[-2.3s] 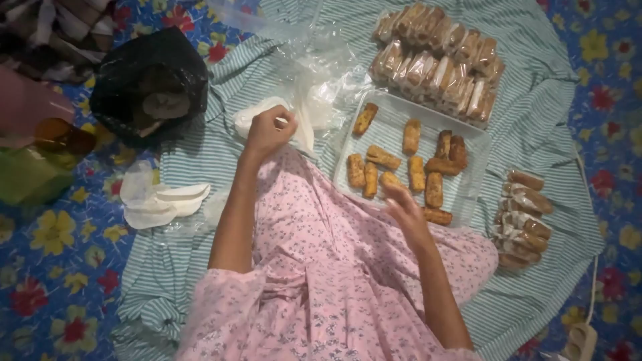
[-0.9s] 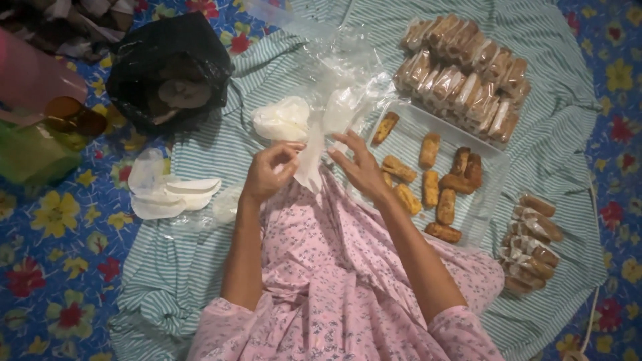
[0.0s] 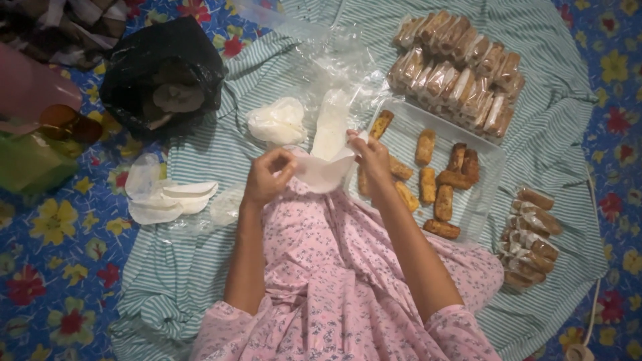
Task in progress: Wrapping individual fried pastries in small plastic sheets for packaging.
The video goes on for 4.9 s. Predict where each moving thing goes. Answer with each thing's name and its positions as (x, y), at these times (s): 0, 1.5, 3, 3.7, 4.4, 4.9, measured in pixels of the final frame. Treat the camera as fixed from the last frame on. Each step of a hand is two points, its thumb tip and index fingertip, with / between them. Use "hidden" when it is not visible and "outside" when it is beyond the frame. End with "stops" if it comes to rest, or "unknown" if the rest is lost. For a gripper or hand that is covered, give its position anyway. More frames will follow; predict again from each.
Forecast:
white oval paper liner: (323, 171) (383, 215) (432, 193) (420, 194) (451, 201) (446, 199)
left hand: (299, 165)/(297, 163) (368, 213)/(364, 199) (416, 184)/(416, 176) (407, 175)/(403, 172) (433, 194)/(433, 188) (393, 165)/(395, 158)
right hand: (349, 137)/(349, 135) (397, 224)/(398, 217) (500, 277)/(495, 258) stops

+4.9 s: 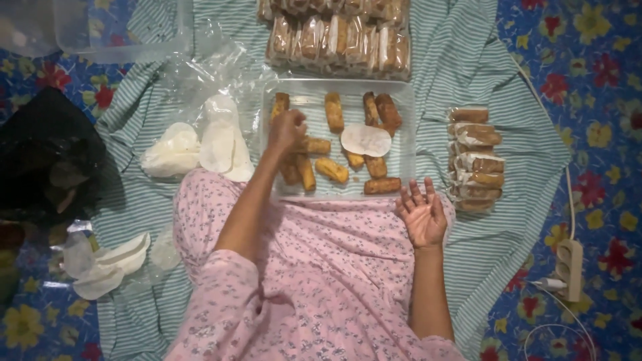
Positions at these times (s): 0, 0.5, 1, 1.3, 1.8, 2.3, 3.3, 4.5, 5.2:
golden fried pastry: (315, 146) (315, 146) (315, 146) (315, 146) (315, 146) (315, 146) (320, 146) (370, 136) (370, 138)
left hand: (304, 128)/(304, 120) (312, 145)/(308, 138) (310, 150)/(306, 141) (309, 154)/(307, 142) (308, 154)/(310, 138) (318, 151)/(313, 142) (311, 154)/(312, 139) (362, 147)/(363, 129) (362, 148)/(365, 129)

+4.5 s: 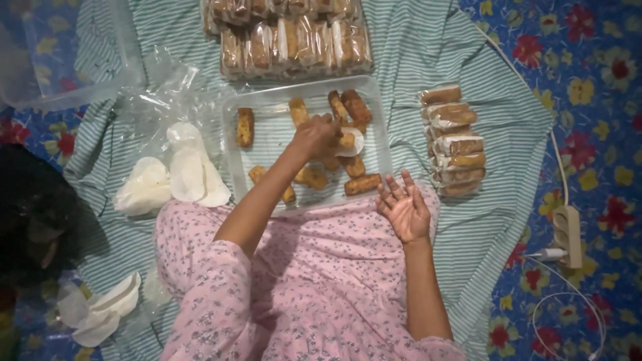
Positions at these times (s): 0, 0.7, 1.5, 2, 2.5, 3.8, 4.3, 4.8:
left hand: (337, 151)/(335, 133) (338, 152)/(337, 132) (308, 146)/(297, 142) (272, 175)/(265, 166) (264, 168)/(257, 163) (132, 187)/(127, 180) (154, 233)/(154, 228) (137, 279)/(135, 265)
right hand: (417, 189)/(406, 171) (415, 186)/(402, 169) (412, 184)/(400, 167) (408, 181)/(396, 165) (404, 181)/(392, 165) (407, 203)/(398, 186) (396, 207)/(385, 191) (378, 224)/(365, 206)

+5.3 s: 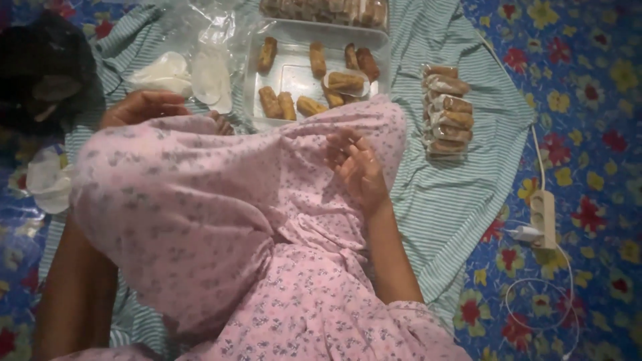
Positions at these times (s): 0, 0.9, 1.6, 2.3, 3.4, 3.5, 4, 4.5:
white oval paper liner: (346, 83) (346, 83) (346, 83) (346, 83) (346, 83) (346, 83) (346, 83) (354, 94)
golden fried pastry: (346, 82) (346, 82) (346, 82) (346, 82) (346, 82) (346, 82) (346, 82) (355, 92)
left hand: (182, 133)/(183, 102) (325, 121)/(335, 109) (307, 53)/(302, 41) (328, 82)/(319, 80) (315, 111)/(316, 109) (308, 110)/(307, 108) (305, 101)/(306, 90) (308, 104)/(310, 94)
right hand: (353, 151)/(346, 129) (414, 171)/(400, 145) (415, 168)/(407, 148) (437, 162)/(429, 148) (325, 148)/(312, 146) (332, 139)/(320, 138) (364, 113)/(368, 78) (368, 119)/(365, 83)

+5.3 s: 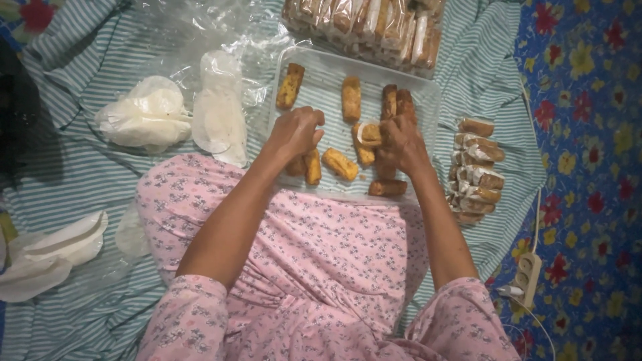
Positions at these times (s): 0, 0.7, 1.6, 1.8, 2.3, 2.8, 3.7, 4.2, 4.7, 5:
white oval paper liner: (371, 135) (369, 140) (357, 153) (369, 156) (369, 156) (375, 157) (386, 163) stops
golden fried pastry: (374, 133) (373, 140) (358, 156) (366, 155) (365, 159) (372, 159) (383, 166) stops
left hand: (318, 133)/(320, 124) (328, 140)/(329, 129) (360, 152)/(362, 139) (356, 150)/(357, 136) (355, 158)/(355, 143) (358, 185)/(362, 149) (367, 185)/(374, 158) (368, 187)/(375, 155) (366, 187)/(373, 159) (365, 184)/(372, 159)
right hand: (380, 154)/(382, 127) (375, 157)/(379, 135) (369, 172)/(368, 147) (366, 171)/(375, 140) (413, 166)/(376, 143) (412, 167)/(390, 148) (423, 173)/(389, 145) (421, 170)/(400, 151) (407, 165)/(391, 148) (408, 164)/(391, 148)

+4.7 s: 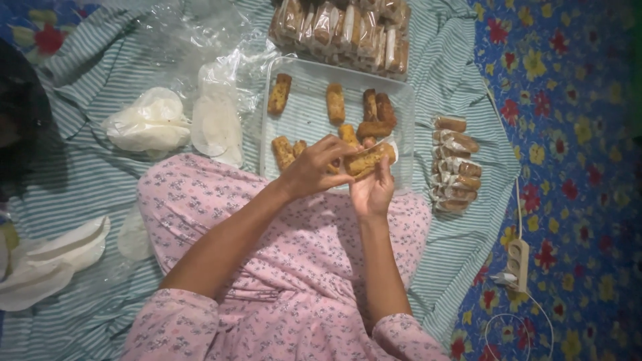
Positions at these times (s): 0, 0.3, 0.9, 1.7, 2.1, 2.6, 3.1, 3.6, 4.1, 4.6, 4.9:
white oval paper liner: (372, 156) (371, 158) (367, 158) (366, 155) (365, 154) (364, 153) (362, 154) (356, 161) (379, 177) (377, 186) (374, 185)
golden fried pastry: (370, 159) (369, 161) (367, 161) (366, 160) (365, 160) (365, 160) (365, 160) (359, 166) (380, 180) (379, 189) (376, 189)
left hand: (354, 177)/(358, 150) (353, 174)/(357, 151) (354, 179)/(355, 153) (353, 179)/(349, 159) (352, 176)/(351, 159) (350, 177)/(348, 166) (351, 179)/(344, 169) (331, 147)/(329, 137) (190, 45)/(188, 42) (216, 56)/(205, 50) (216, 63)/(215, 63)
right hand: (390, 156)/(374, 142) (391, 155)/(374, 142) (399, 157)/(374, 143) (369, 160)/(367, 142) (370, 160)/(365, 143) (367, 158)/(364, 144) (359, 157)/(360, 146) (355, 164)/(358, 152) (376, 180)/(377, 166) (376, 190)/(376, 175) (375, 192)/(379, 171)

